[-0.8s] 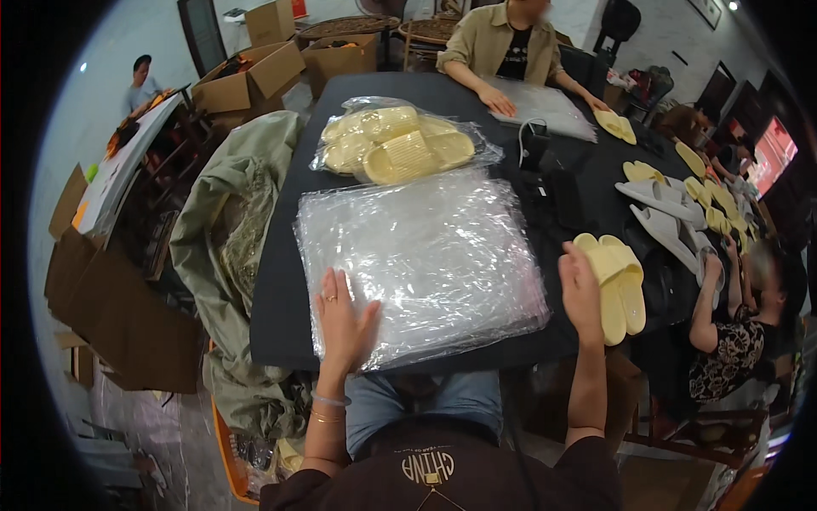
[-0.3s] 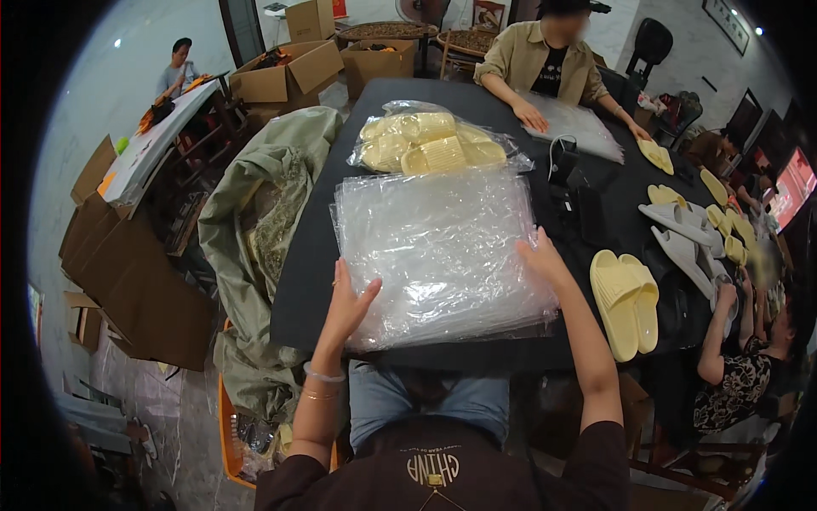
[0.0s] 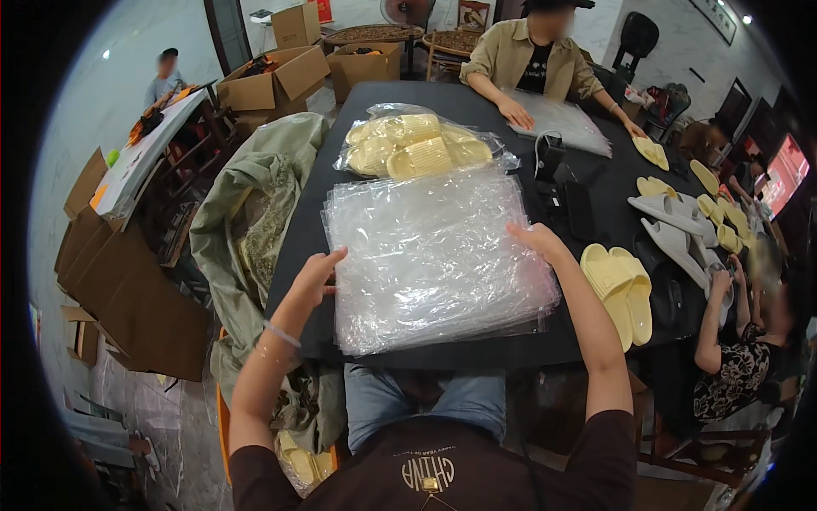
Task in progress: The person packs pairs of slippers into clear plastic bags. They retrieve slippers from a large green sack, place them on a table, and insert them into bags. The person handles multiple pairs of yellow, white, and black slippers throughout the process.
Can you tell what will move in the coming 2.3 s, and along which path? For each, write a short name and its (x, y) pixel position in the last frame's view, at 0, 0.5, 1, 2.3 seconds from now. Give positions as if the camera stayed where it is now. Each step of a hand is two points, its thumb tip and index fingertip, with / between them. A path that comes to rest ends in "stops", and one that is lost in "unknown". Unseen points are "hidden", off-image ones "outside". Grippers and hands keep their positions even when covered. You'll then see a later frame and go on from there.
stack of clear plastic bags: (437, 258) (433, 265) (427, 271) (427, 191)
left hand: (347, 250)/(345, 260) (358, 244)/(357, 247) (343, 246)/(355, 256) (315, 199)/(318, 185)
right hand: (507, 229)/(529, 237) (508, 235)/(510, 246) (501, 255)/(523, 256) (541, 208)/(540, 196)

